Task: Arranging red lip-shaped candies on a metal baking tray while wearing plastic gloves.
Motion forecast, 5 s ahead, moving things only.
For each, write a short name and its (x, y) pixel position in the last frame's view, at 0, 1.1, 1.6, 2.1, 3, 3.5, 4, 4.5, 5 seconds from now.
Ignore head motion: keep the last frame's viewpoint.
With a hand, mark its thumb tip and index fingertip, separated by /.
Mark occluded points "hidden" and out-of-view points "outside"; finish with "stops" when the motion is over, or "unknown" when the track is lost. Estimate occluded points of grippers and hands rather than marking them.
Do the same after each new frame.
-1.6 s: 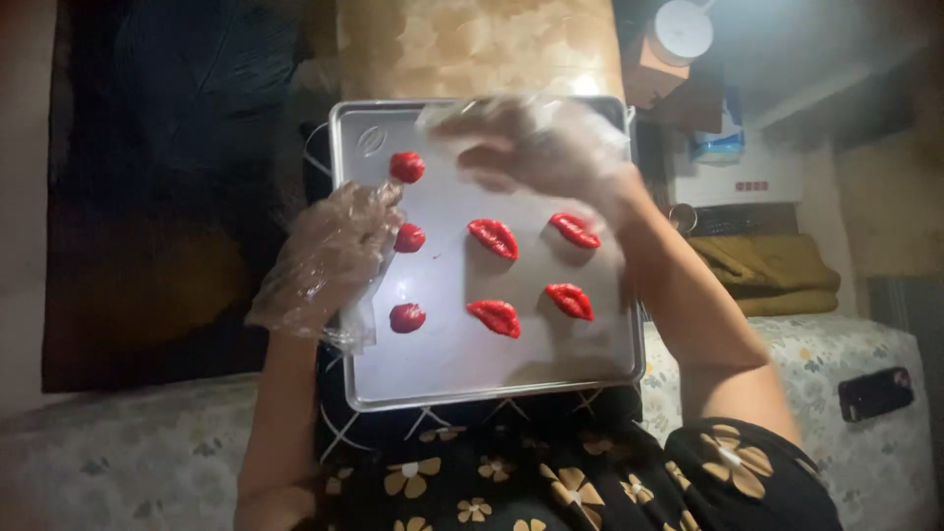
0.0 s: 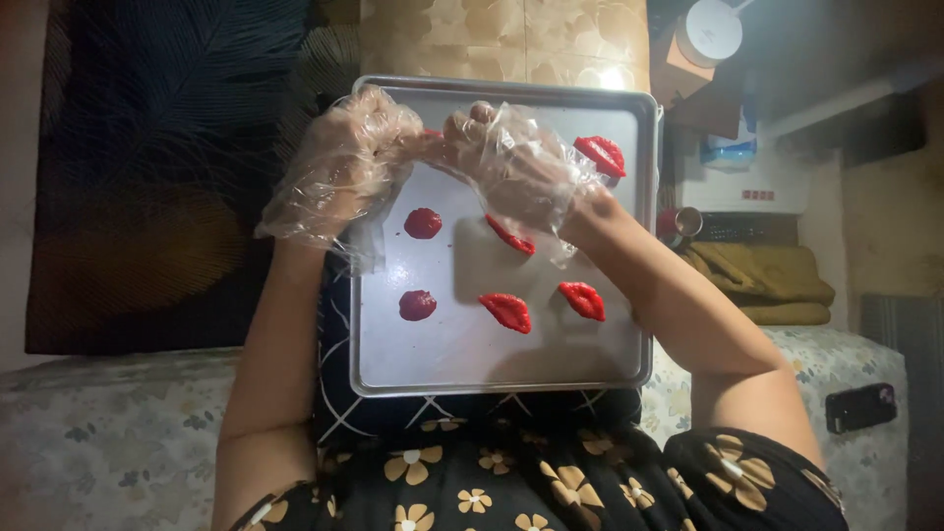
red soft candy piece: (428, 140) (427, 146) (431, 149) (431, 149) (429, 144) (425, 144) (432, 149) (435, 148) (451, 147)
left hand: (432, 142)/(398, 137) (438, 152)/(426, 144) (411, 143)/(411, 124) (408, 145)/(424, 123) (405, 131)/(421, 125) (422, 153)/(421, 129) (432, 164)/(442, 144) (442, 160)/(439, 139) (432, 158)/(431, 155)
right hand: (475, 149)/(416, 138) (510, 140)/(422, 155) (473, 148)/(424, 144) (504, 138)/(421, 138) (438, 131)/(432, 111) (430, 149)/(475, 166) (612, 205)/(605, 160) (623, 193)/(624, 192) (612, 187)/(616, 180)

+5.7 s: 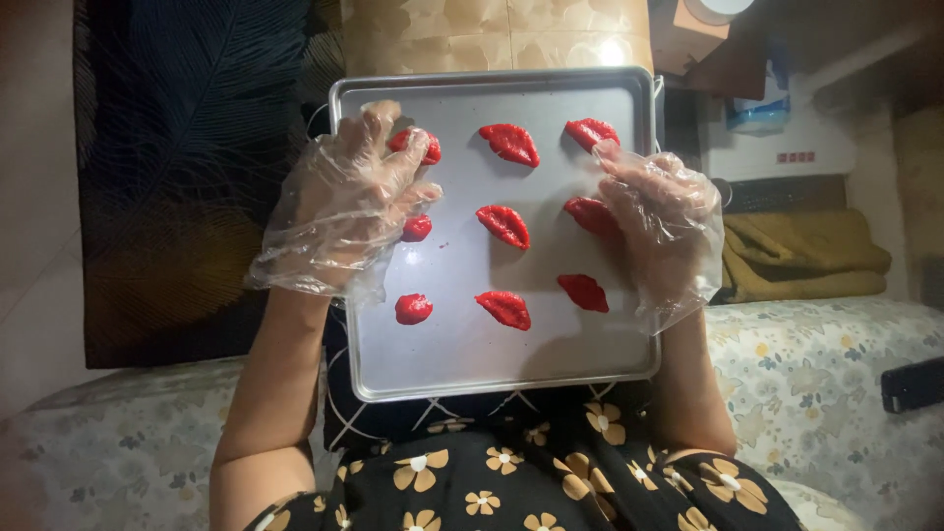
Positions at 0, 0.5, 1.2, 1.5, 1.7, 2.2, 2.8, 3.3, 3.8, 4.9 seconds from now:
left hand: (440, 187)/(419, 147) (433, 178)/(437, 133) (404, 138)/(427, 138) (393, 137)/(399, 135) (415, 143)/(410, 135) (401, 136)/(404, 138) (376, 145)/(402, 111) (434, 164)/(438, 166) (435, 156)/(453, 138) (427, 169)/(442, 150)

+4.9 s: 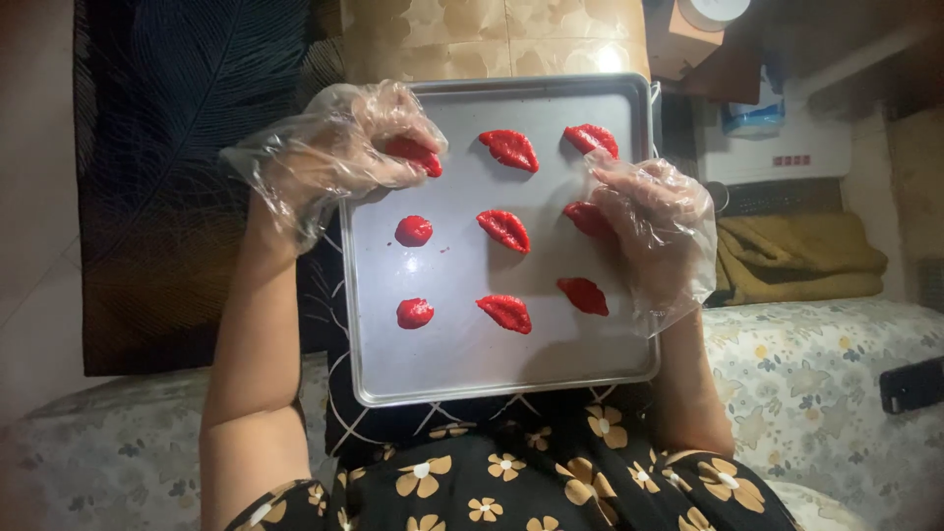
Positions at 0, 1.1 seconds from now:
left hand: (428, 173)/(443, 155) (413, 140)/(410, 145)

